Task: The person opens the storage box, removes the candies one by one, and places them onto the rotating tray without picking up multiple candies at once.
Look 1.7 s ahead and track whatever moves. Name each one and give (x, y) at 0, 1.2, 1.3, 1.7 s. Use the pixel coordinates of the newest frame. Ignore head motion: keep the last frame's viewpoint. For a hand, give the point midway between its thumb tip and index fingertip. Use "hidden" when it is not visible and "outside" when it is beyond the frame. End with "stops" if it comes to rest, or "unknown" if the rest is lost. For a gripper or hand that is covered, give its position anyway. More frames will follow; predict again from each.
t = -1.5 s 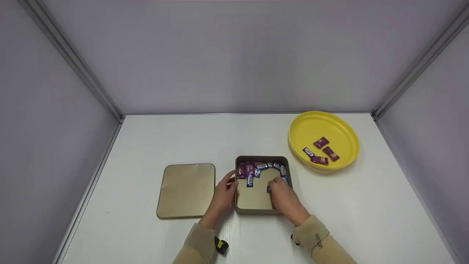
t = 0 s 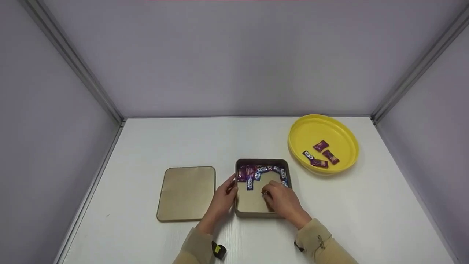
blue and white wrapped candy: (265, 194) (267, 191) (270, 188) (290, 169)
right hand: (262, 194) (266, 188) (269, 185) (292, 166)

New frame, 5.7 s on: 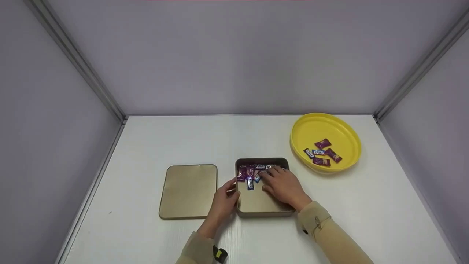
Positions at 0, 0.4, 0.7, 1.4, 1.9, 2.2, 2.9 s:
blue and white wrapped candy: hidden hidden hidden hidden (269, 174) (269, 171) (279, 170)
right hand: (260, 180) (264, 181) (266, 180) (267, 180) (268, 176) (268, 175) (282, 166)

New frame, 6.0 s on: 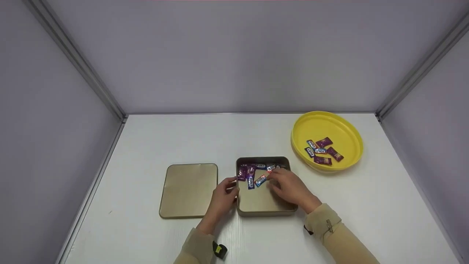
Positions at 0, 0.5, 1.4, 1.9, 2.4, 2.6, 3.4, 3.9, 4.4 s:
blue and white wrapped candy: (261, 180) (261, 181) (263, 184) (266, 187) (267, 188) (268, 189) (266, 184) stops

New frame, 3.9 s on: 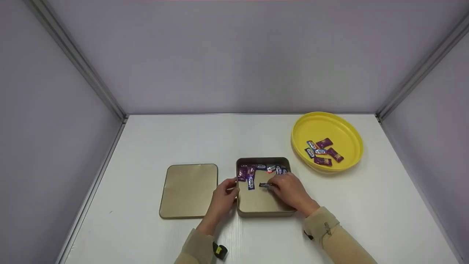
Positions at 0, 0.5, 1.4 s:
blue and white wrapped candy: (265, 186) (266, 183) (300, 158)
right hand: (266, 185) (268, 183) (303, 159)

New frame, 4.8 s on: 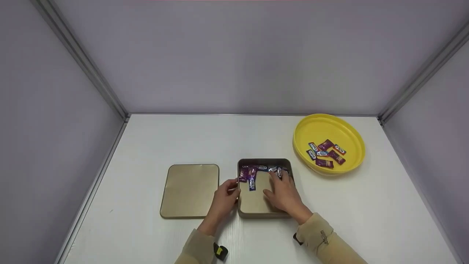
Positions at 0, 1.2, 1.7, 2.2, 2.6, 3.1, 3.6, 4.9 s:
blue and white wrapped candy: hidden hidden (272, 193) (271, 190) (272, 190) (273, 191) (276, 188) (311, 153)
right hand: (266, 181) (265, 188) (268, 192) (268, 190) (268, 188) (271, 190) (274, 187) (315, 151)

